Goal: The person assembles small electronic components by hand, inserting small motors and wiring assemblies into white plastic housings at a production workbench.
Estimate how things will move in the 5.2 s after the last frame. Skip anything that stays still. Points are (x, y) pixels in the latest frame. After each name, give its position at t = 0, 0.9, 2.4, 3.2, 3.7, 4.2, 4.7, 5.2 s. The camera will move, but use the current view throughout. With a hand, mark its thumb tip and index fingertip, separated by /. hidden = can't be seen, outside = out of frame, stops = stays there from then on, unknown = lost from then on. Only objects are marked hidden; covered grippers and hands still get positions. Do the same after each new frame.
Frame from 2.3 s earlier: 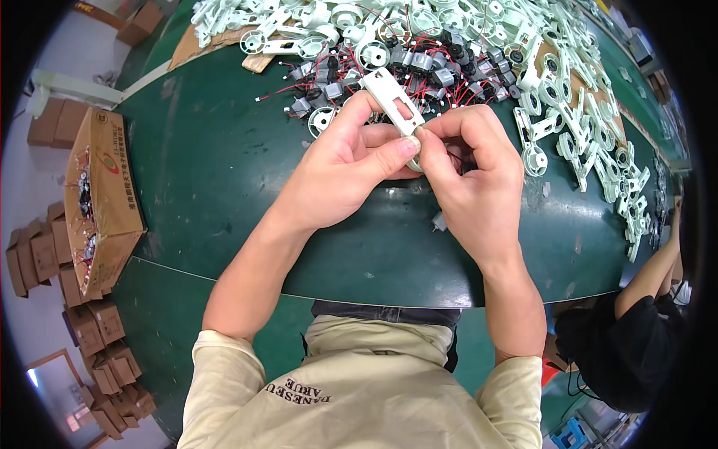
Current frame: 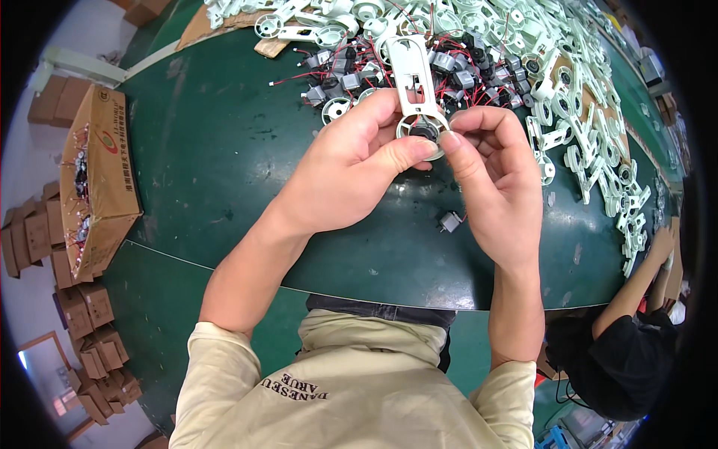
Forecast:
white plastic housing with black motor fitted: (416, 95) (433, 89) (448, 93) hidden hidden hidden hidden hidden
empty white plastic housing: hidden hidden hidden hidden hidden (331, 34) (333, 30) (426, 86)
left hand: (424, 147)/(435, 104) (427, 139)/(432, 103) (432, 160)/(431, 119) (298, 44)/(302, 22) (309, 28)/(308, 25) (330, 26)/(320, 35) (329, 44)/(350, 25) (410, 104)/(426, 94)
right hand: (447, 138)/(457, 123) (465, 125)/(463, 103) (451, 137)/(454, 115) (444, 195)/(459, 203) (493, 138)/(488, 108) (474, 133)/(471, 129) (468, 137)/(466, 134) (457, 133)/(460, 127)

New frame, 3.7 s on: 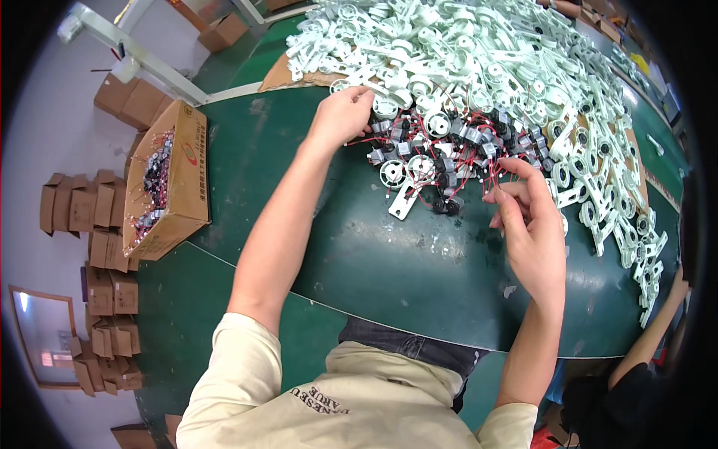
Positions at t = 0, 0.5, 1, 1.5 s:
empty white plastic housing: hidden (387, 103) (386, 109) (450, 155)
left hand: (370, 96)/(368, 92) (386, 97)/(378, 102) (383, 120)/(399, 105) (437, 170)/(452, 161)
right hand: (503, 197)/(500, 172) (487, 192)/(486, 189) (482, 196)/(481, 194) (473, 193)/(476, 187)

